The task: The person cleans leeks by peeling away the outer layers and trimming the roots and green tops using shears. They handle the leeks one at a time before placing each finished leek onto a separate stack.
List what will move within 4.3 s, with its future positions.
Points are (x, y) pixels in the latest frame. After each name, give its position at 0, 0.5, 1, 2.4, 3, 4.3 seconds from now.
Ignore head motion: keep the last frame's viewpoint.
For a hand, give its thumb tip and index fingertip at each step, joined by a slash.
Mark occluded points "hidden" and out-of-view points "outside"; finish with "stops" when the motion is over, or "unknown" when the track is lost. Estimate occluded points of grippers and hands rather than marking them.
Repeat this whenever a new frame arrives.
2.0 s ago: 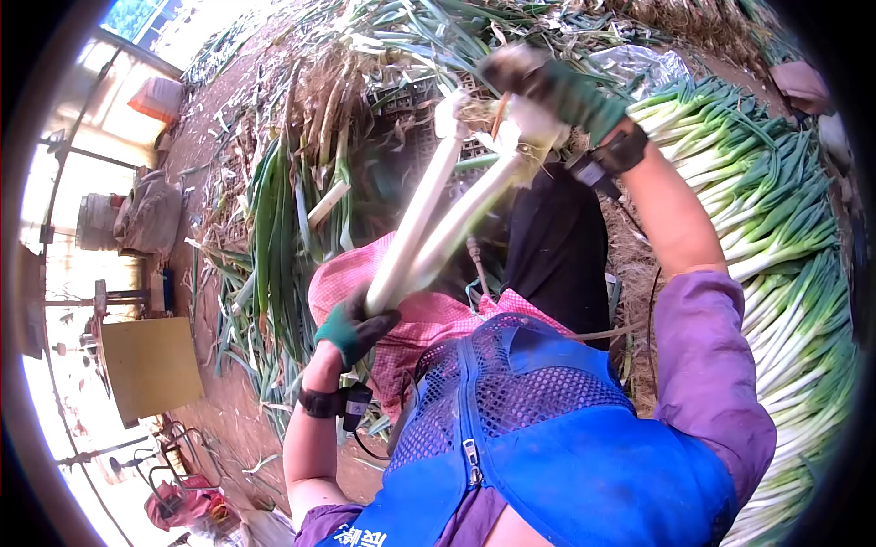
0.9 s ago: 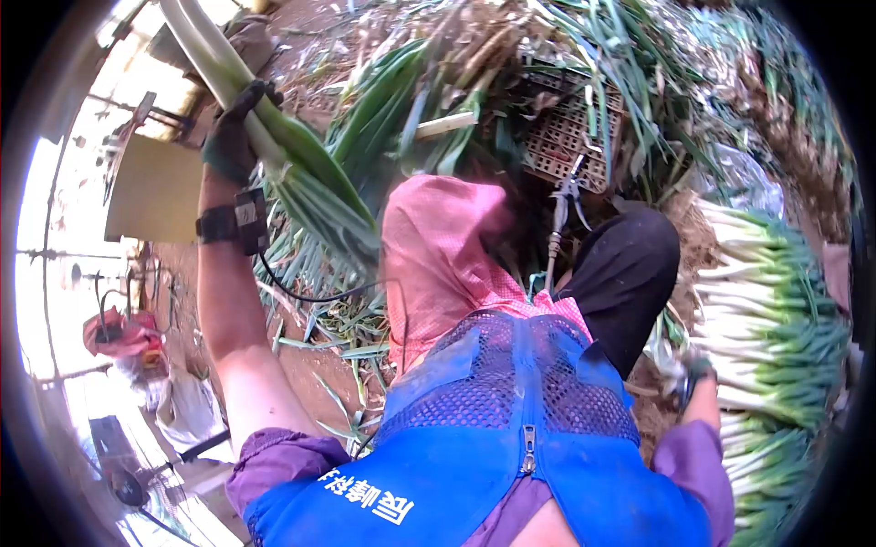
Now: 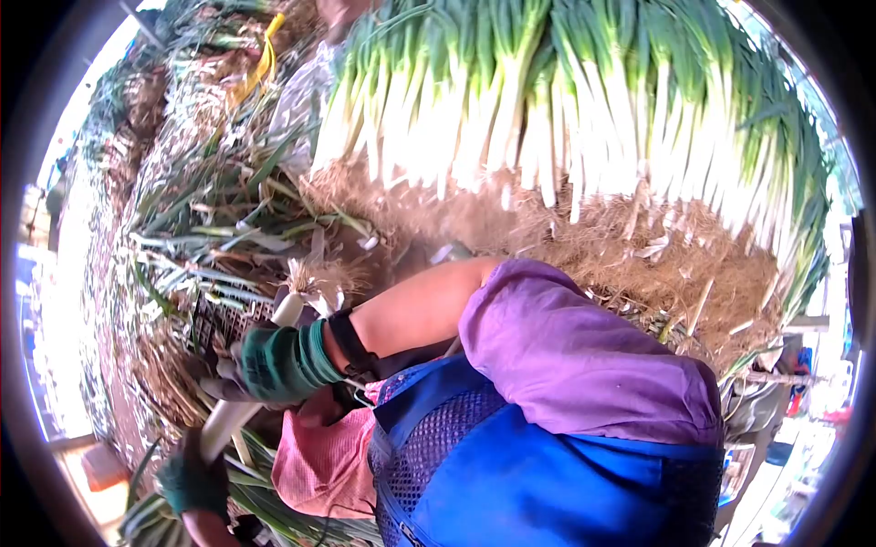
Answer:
pair of white leeks: (223, 424) outside (653, 77) hidden hidden hidden
metal peeling tool with hose: hidden hidden hidden (230, 404) (274, 366) (282, 360)
slender leek: hidden hidden hidden hidden (221, 475) (207, 509)
left hand: (214, 459)/(197, 434) (176, 316)/(125, 255) (297, 415)/(284, 397) (288, 411)/(278, 402) (216, 458)/(212, 459) (221, 513)/(211, 505)
right hand: (261, 398)/(220, 377) (553, 30)/outside (639, 114)/(667, 109) (240, 395)/(230, 376) (294, 380)/(283, 344) (319, 378)/(287, 335)

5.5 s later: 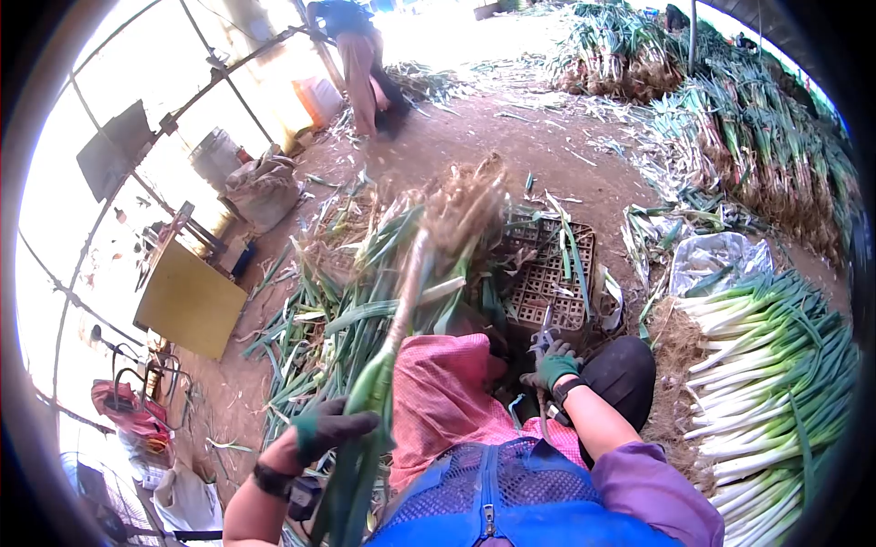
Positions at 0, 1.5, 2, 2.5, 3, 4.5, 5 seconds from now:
metal peeling tool with hose: (545, 342) (519, 384) (519, 390) (520, 354) (520, 326) (503, 337) (517, 324)
slender leek: (372, 383) (486, 353) stops
left hand: (376, 418)/(378, 412) (485, 367)/(484, 365) (491, 364)/(489, 370) (483, 363)/(477, 372) (483, 370)/(479, 380) (413, 322)/(401, 333) (418, 231)/(398, 204)
right hand: (524, 380)/(561, 340) (522, 424)/(535, 409) (521, 425)/(535, 409) (517, 383)/(530, 373) (516, 353)/(528, 348) (506, 365)/(511, 349) (508, 348)/(520, 327)

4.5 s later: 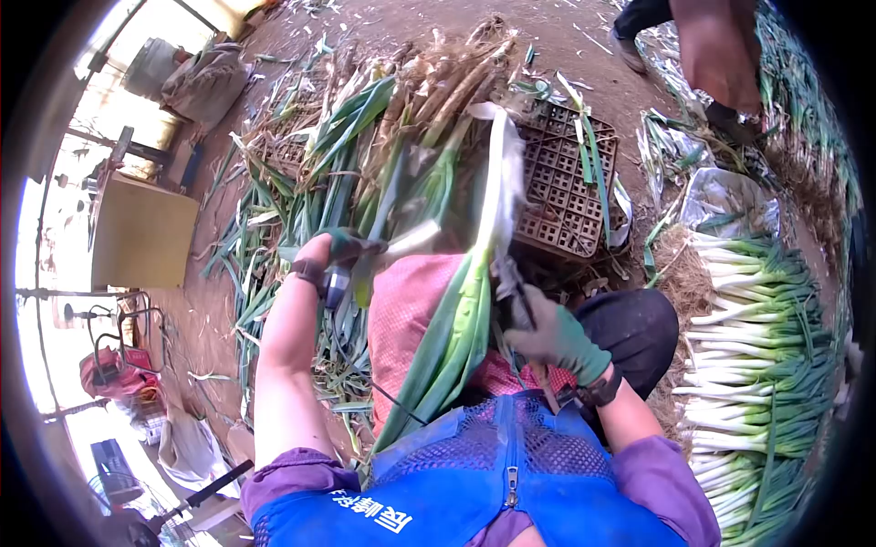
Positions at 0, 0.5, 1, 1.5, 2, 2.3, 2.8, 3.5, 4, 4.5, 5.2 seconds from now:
metal peeling tool with hose: (511, 287) (526, 259) (532, 265) (529, 279) (538, 284) (575, 282) (526, 344) (523, 340) (548, 364) (537, 270) (543, 273)
long leafy leek: hidden (361, 125) (331, 144) (367, 253) (420, 238) (471, 259) (474, 256) (489, 274) (477, 283) (477, 316) (449, 314)
left hand: (383, 245)/(368, 254) (386, 117)/(356, 81) (337, 144)/(343, 148) (356, 255)/(338, 237) (428, 293)/(415, 242) (492, 314)/(487, 271) (474, 280)/(464, 264) (502, 308)/(488, 277) (460, 313)/(472, 306) (483, 334)/(477, 326) (444, 208)/(436, 204)
right hand: (514, 331)/(519, 302) (513, 295)/(528, 262) (519, 303)/(536, 276) (518, 312)/(538, 288) (523, 317)/(543, 292) (555, 312)/(558, 308) (522, 386)/(532, 368) (524, 385)/(531, 368) (544, 404)/(550, 382) (529, 294)/(538, 290) (530, 293)/(545, 281)

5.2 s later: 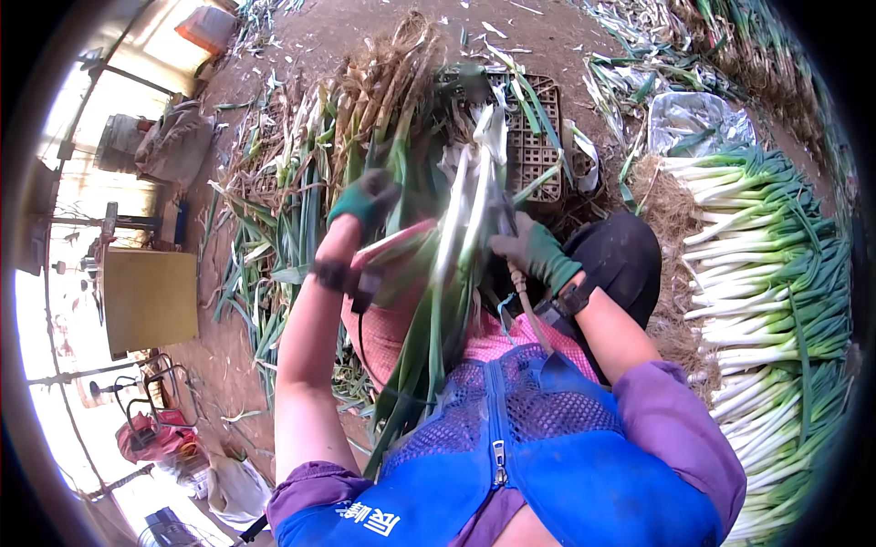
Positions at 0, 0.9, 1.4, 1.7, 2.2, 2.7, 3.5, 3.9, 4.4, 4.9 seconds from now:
metal peeling tool with hose: (505, 222) (496, 211) (506, 216) (505, 247) (509, 268) (502, 262) (500, 260) (497, 214) (502, 252) (485, 236)
thick leek: (356, 185) (336, 194) (66, 321) (310, 179) (433, 222) (438, 222) (445, 221) (447, 226) (437, 232) (428, 239)
left hand: (397, 187)/(391, 187) (349, 178)/(339, 159) (61, 304)/(62, 292) (333, 191)/(315, 176) (427, 231)/(431, 225) (446, 231)/(442, 227) (447, 232)/(440, 231) (436, 251)/(445, 240) (430, 239)/(437, 249) (427, 238)/(445, 244)
right hand: (494, 241)/(512, 230) (487, 236)/(509, 216) (493, 241)/(509, 233) (496, 266)/(500, 263) (511, 312)/(521, 300) (497, 294)/(509, 283) (497, 296)/(511, 279) (492, 242)/(499, 241) (501, 290)/(513, 282) (484, 263)/(491, 258)

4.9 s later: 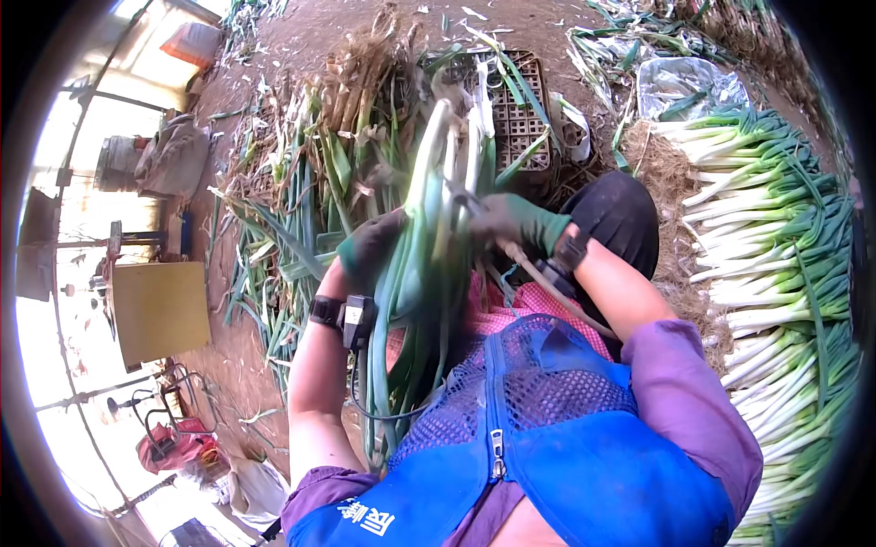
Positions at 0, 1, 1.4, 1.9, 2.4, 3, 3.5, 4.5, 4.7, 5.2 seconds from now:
metal peeling tool with hose: (472, 205) (443, 179) (466, 173) (466, 182) (454, 168) (457, 181) (484, 180) (478, 228) (466, 240) (467, 246)
thick leek with yellowed skin: hidden (291, 169) (287, 160) (315, 142) (314, 123) (193, 134) (77, 218) (390, 198) (385, 199) (375, 190)
left hand: (409, 207)/(429, 213) (304, 171)/(280, 175) (289, 168)/(284, 164) (308, 149)/(295, 149) (323, 107)/(314, 111) (192, 109)/(186, 114) (56, 172)/(47, 185) (406, 203)/(393, 193) (400, 204)/(394, 197) (400, 194)/(388, 184)
right hand: (473, 231)/(481, 227) (450, 214)/(452, 205) (465, 199)/(468, 189) (462, 209)/(471, 196) (452, 198)/(457, 180) (456, 211)/(462, 188) (480, 208)/(486, 194) (491, 272)/(495, 262) (480, 281)/(487, 268) (481, 290)/(472, 256)

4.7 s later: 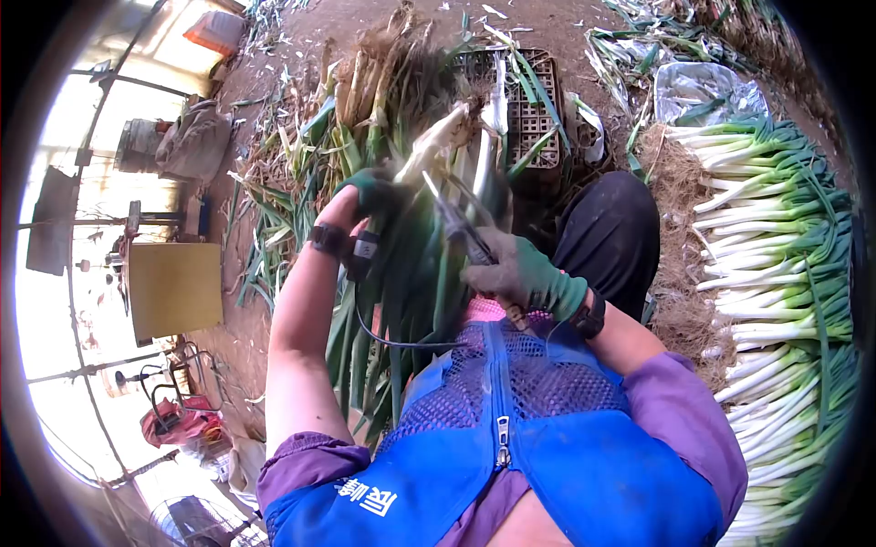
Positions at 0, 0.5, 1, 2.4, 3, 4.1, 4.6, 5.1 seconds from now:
metal peeling tool with hose: (463, 230) (464, 236) (459, 231) (493, 203) (483, 215) (461, 211) (463, 182) (461, 162)
thick leek with yellowed skin: (393, 189) (383, 180) (383, 178) (430, 182) (415, 173) (403, 177) (413, 164) (415, 166)
left hand: (407, 194)/(402, 187) (406, 185)/(396, 175) (399, 170)/(398, 172) (447, 188)/(444, 195) (419, 184)/(426, 177) (416, 189)/(413, 189) (422, 157)/(411, 145) (428, 181)/(429, 172)
right hand: (473, 270)/(483, 258) (475, 279)/(470, 246) (469, 272)/(476, 254) (494, 242)/(503, 238) (486, 253)/(492, 249) (467, 250)/(482, 240) (459, 209)/(473, 209) (457, 190)/(471, 194)

